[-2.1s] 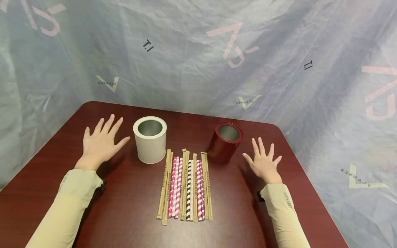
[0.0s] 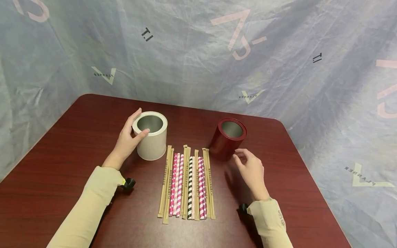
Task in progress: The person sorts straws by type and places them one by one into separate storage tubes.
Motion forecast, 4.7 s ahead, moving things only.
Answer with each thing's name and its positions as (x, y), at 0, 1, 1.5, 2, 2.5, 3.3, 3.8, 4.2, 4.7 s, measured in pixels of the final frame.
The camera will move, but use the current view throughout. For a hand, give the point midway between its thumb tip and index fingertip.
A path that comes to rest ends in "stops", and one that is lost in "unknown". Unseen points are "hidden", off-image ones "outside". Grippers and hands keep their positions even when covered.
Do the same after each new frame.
purple polka-dot straw: (203, 187) (203, 187) (203, 187) (203, 187) (202, 187) (204, 180) (204, 176) (204, 171) (207, 152)
right hand: (235, 153) (207, 172) (203, 175) (201, 177) (199, 177) (202, 170) (204, 164) (204, 159) (208, 144)

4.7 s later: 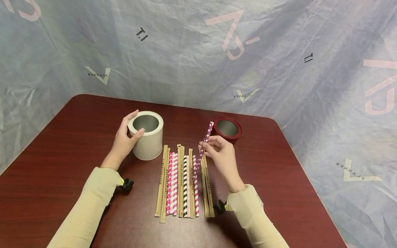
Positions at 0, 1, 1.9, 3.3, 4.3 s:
purple polka-dot straw: (203, 151) (195, 112) (172, 114) (155, 125) (155, 128)
right hand: (204, 143) (199, 109) (174, 109) (154, 120) (174, 129)

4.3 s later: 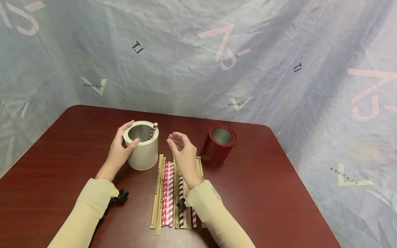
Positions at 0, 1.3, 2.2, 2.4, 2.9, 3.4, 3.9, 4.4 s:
magenta and white striped straw: (194, 216) (194, 216) (193, 193) (192, 190) (191, 183) (194, 176) (195, 170) (194, 155)
right hand: (169, 137) (192, 182) (191, 181) (192, 179) (191, 169) (194, 162) (193, 154) (195, 145)

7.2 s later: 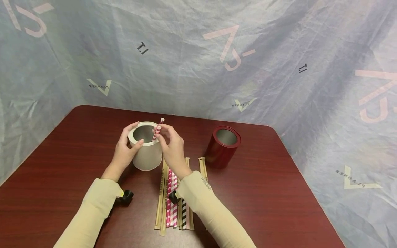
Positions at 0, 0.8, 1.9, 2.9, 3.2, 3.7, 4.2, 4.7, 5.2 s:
plain pale pink straw: (187, 214) (187, 214) (187, 214) (187, 214) (187, 214) (185, 192) (185, 191) (191, 182) (193, 176)
right hand: (156, 130) (181, 137) (185, 156) (184, 183) (183, 182) (183, 183) (184, 181) (192, 166) (192, 163)

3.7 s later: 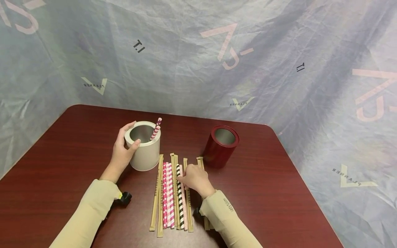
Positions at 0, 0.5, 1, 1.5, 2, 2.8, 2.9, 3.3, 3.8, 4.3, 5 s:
plain pale pink straw: (184, 196) (184, 195) (188, 186) (190, 179) (191, 176) (195, 162) (195, 160) (195, 154) (197, 145) (189, 139) (174, 131)
right hand: (181, 183) (181, 181) (190, 166) (190, 163) (191, 161) (196, 148) (196, 146) (197, 142) (197, 139) (192, 132) (176, 126)

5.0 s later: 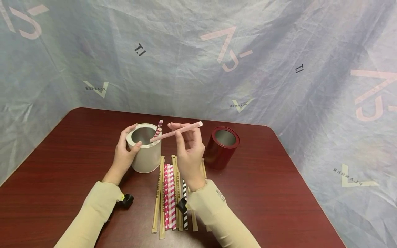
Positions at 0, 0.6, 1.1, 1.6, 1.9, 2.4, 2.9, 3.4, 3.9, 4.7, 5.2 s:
plain pale pink straw: (176, 132) (161, 135) (156, 137) (153, 139) stops
right hand: (177, 127) (163, 128) (158, 129) (156, 131) (156, 132) (162, 134) (179, 136) (185, 142) (186, 149) (183, 166) (185, 182)

